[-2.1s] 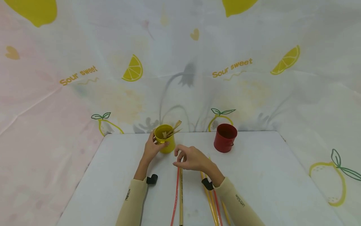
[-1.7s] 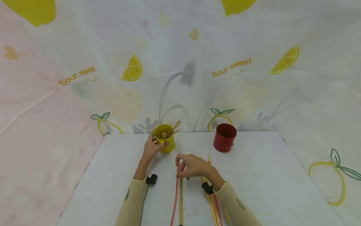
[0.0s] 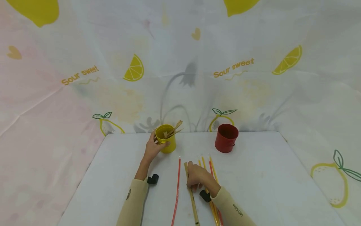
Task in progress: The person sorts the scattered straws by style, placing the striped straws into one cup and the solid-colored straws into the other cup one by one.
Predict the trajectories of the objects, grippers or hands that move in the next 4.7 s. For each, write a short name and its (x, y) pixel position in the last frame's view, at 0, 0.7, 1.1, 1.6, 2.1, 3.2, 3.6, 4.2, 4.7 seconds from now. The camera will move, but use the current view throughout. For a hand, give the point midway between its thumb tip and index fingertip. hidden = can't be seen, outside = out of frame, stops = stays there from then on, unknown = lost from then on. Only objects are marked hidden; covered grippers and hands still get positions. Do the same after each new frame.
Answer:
brown paper-wrapped straw: (191, 194) (193, 187) (191, 172) (186, 150) (188, 129) (175, 131) stops
right hand: (185, 180) (186, 175) (186, 163) (183, 147) (183, 133) (175, 132) (171, 135) (168, 137) (173, 139)

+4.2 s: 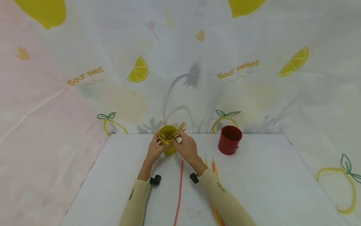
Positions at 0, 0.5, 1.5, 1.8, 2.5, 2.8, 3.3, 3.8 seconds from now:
right hand: (171, 138) (176, 140) (194, 139) (201, 137) (218, 132) (224, 131) (230, 131) (231, 133)

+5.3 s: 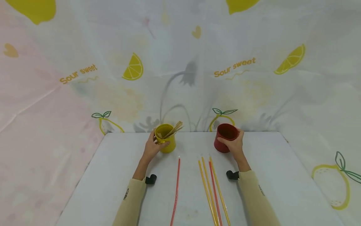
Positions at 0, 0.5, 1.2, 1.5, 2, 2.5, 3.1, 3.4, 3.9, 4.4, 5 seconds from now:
red straw: (177, 193) (177, 193) (177, 193) (177, 193) (177, 193) (177, 193) (175, 193) (178, 190) (192, 162) (205, 132) (212, 118)
left hand: (160, 135) (160, 136) (157, 152) (162, 162) (173, 179) (174, 182) (174, 182) (177, 179) (190, 155) (200, 129) (207, 115)

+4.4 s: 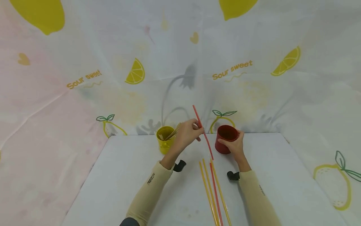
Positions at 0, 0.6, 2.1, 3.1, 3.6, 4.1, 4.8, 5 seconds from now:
red straw: (204, 132) (211, 119) (220, 131) (221, 135) stops
left hand: (200, 130) (206, 116) (217, 129) (218, 136) (216, 137) (201, 152) (201, 183) (202, 186)

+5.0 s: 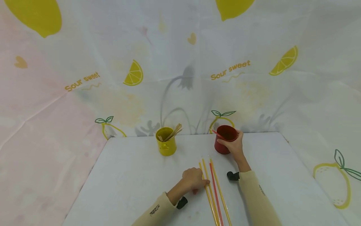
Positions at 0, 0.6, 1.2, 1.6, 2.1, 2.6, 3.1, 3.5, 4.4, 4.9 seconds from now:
yellow straw: (208, 195) (205, 196) (200, 193) (199, 180) (198, 156) (198, 133) (201, 124) (203, 122) (209, 126) (211, 128)
left hand: (201, 187) (198, 185) (197, 181) (196, 171) (193, 147) (194, 129) (196, 121) (197, 118) (202, 123) (206, 127)

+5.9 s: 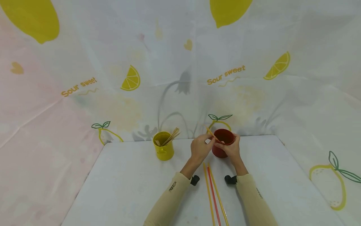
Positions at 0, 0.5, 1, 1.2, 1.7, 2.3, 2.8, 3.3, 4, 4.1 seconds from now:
left hand: (211, 138) (212, 139) (212, 138) (212, 138) (212, 142) (217, 170) (214, 185) (214, 191) (214, 194) (213, 195)

